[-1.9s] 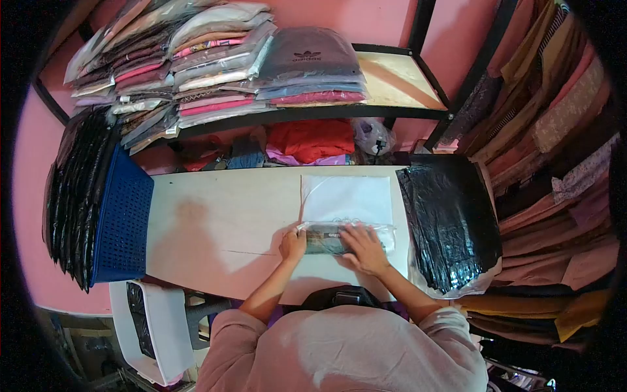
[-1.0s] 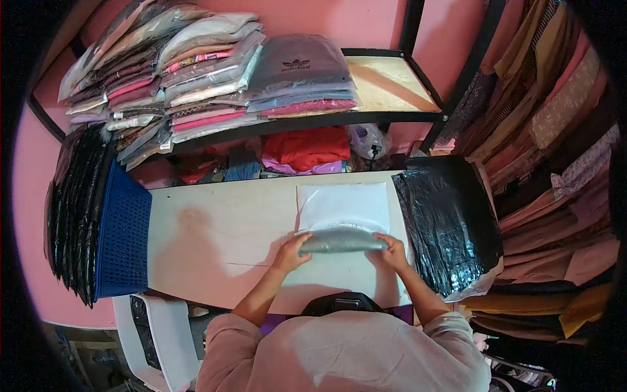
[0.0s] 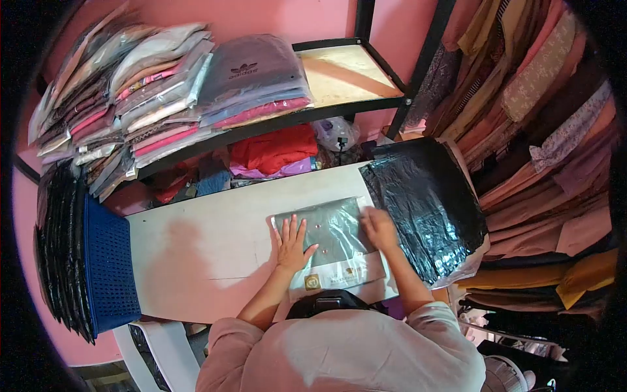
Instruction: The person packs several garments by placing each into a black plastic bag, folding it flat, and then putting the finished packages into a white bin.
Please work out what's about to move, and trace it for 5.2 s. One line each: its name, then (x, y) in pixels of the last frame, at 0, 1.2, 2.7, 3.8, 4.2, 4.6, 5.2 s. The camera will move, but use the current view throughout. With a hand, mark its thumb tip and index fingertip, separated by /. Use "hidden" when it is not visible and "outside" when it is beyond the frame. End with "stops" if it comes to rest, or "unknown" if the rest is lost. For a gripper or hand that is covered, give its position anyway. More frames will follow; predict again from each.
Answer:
grey-green garment in clear plastic wrap: (331, 245) (326, 253) (313, 259) (330, 256) (319, 274) (317, 273) (303, 276)
black plastic mailer bag: (427, 209) (422, 221) (221, 261) (217, 247) (228, 238) (226, 245) (228, 244)
left hand: (315, 247)/(303, 221) (330, 243)/(310, 217) (243, 298)/(227, 275) (243, 284)/(241, 269) (251, 267)/(251, 251) (257, 282)/(262, 267) (259, 300)/(251, 285)
right hand: (365, 224)/(368, 209) (362, 237)/(367, 236) (286, 299)/(277, 283) (326, 240)/(318, 222) (308, 257)/(294, 245) (304, 254)/(306, 236) (296, 309)/(278, 298)

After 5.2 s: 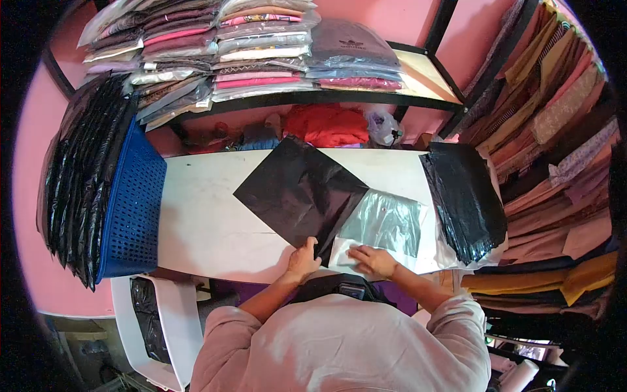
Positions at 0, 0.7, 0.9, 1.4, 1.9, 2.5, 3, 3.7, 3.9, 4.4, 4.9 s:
grey-green garment in clear plastic wrap: (380, 231) (365, 235) (357, 233) (344, 239) (342, 242) (347, 208) hidden hidden hidden hidden hidden
black plastic mailer bag: (301, 195) (303, 188) (303, 186) (322, 176) (335, 190) (339, 173) (347, 216) stops
left hand: (319, 258)/(314, 242) (318, 247)/(318, 235) (316, 247)/(316, 235) (296, 234)/(290, 226) (296, 243)/(293, 239) (312, 198)/(313, 198) (299, 263)/(292, 261) (342, 196)/(333, 175) (343, 194)/(335, 173) (327, 223)/(319, 199) (326, 223)/(318, 199)
right hand: (360, 269)/(348, 253) (331, 236)/(328, 227) (390, 218)/(398, 211) (387, 211)/(390, 211) (387, 237)/(385, 230) (387, 207)/(384, 210) (391, 266)/(394, 265) (356, 187)/(370, 166) (357, 186)/(371, 165) (358, 218)/(373, 196) (358, 218)/(373, 195)

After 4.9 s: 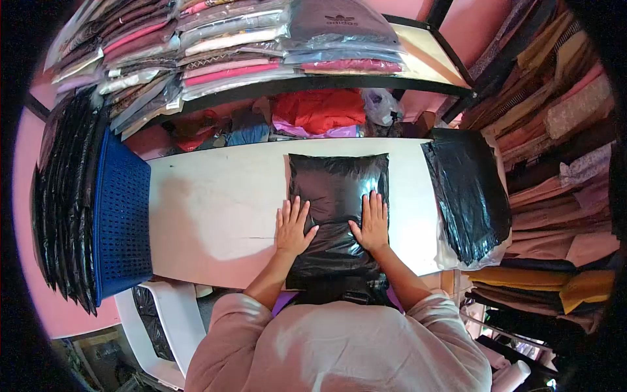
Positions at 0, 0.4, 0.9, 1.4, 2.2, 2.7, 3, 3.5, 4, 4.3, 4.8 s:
black plastic mailer bag: (338, 216) (338, 219) (339, 217) (337, 202) (338, 203) (348, 195) (337, 221) (333, 223) (334, 226) (322, 231) (311, 242)
left hand: (316, 227)/(307, 202) (311, 243)/(317, 222) (287, 293)/(303, 272) (290, 235)/(285, 242) (298, 257)/(306, 239) (272, 197)/(275, 194) (282, 187)/(271, 186) (291, 204)/(273, 188) (289, 212)/(291, 210) (275, 233)/(278, 229) (271, 262)/(267, 256)
right hand: (351, 221)/(368, 196) (367, 240)/(371, 216) (389, 276)/(385, 268) (387, 224)/(389, 228) (373, 251)/(371, 231) (426, 191)/(422, 186) (384, 177)/(398, 171) (371, 207)/(385, 191) (378, 254)/(377, 254) (353, 254)/(349, 249) (343, 256)/(341, 240)

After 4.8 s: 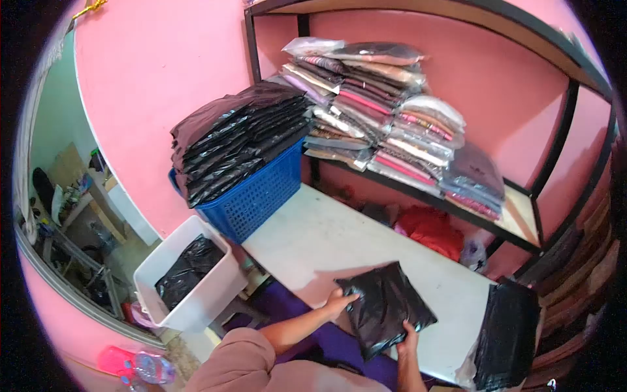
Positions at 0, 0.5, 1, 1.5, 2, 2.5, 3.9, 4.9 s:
black plastic mailer bag: (385, 307) (335, 188) (250, 82) (254, 96) stops
left hand: (358, 296)/(357, 291) (293, 167)/(295, 161) (219, 69)/(221, 67) (226, 100)/(222, 102) (211, 133)/(211, 116) (296, 267)/(306, 255) (372, 309)/(388, 276) unknown
right hand: (403, 324)/(407, 315) (369, 205)/(383, 193) (274, 74)/(285, 67) (275, 95)/(295, 97) (333, 214)/(337, 211) (400, 322)/(427, 318) (411, 322)/(432, 306) (449, 117)/(448, 113)

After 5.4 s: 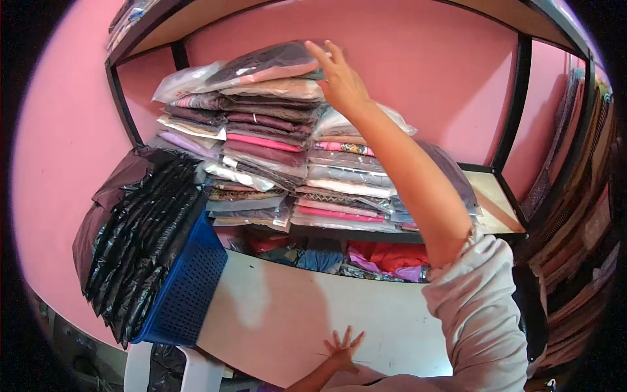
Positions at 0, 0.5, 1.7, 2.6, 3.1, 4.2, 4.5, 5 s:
dark garment in printed plastic wrap: (265, 65) (282, 87) (398, 331) (449, 314) (438, 322) (431, 353) (439, 350) (442, 349)
left hand: (358, 372)/(363, 333) (329, 268)/(348, 259) (372, 334)/(365, 319) (398, 318)/(394, 322) (394, 340)/(390, 336) (406, 311)/(394, 305) (442, 328)/(435, 311) (434, 344)/(428, 323)
right hand: (321, 79)/(316, 48) (367, 114)/(353, 101) (437, 337)/(440, 327) (494, 324)/(489, 328) (459, 353)/(462, 345) (473, 316)/(479, 308) (459, 332)/(469, 316) (458, 347)/(471, 328)

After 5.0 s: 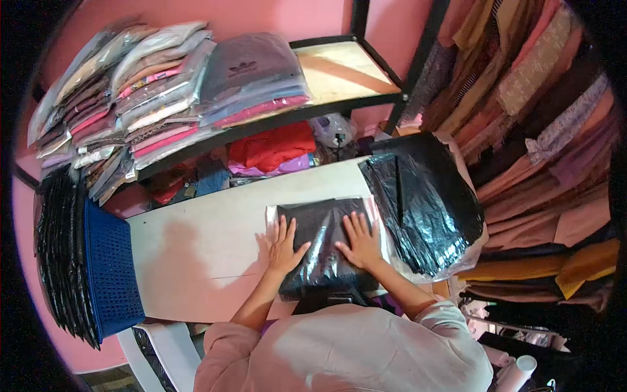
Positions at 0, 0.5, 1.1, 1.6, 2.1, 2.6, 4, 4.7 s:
dark garment in printed plastic wrap: (325, 245) (334, 245) (333, 252) (360, 238) (332, 253) (337, 255) (346, 248) (357, 243)
black plastic mailer bag: (423, 204) (427, 204) (406, 207) (287, 238) (230, 247) (220, 256) (225, 252) (241, 249)
left hand: (306, 242)/(290, 219) (309, 260)/(288, 241) (337, 250)/(318, 228) (224, 259)/(227, 254) (185, 265)/(187, 267) (263, 290)/(262, 292) (315, 252)/(317, 253) (272, 279)/(263, 259)
right hand: (339, 241)/(350, 216) (403, 211)/(413, 213) (350, 243)/(345, 228) (334, 260)/(335, 240) (307, 254)/(305, 238) (329, 238)/(319, 204) (334, 273)/(322, 245) (366, 253)/(357, 235)

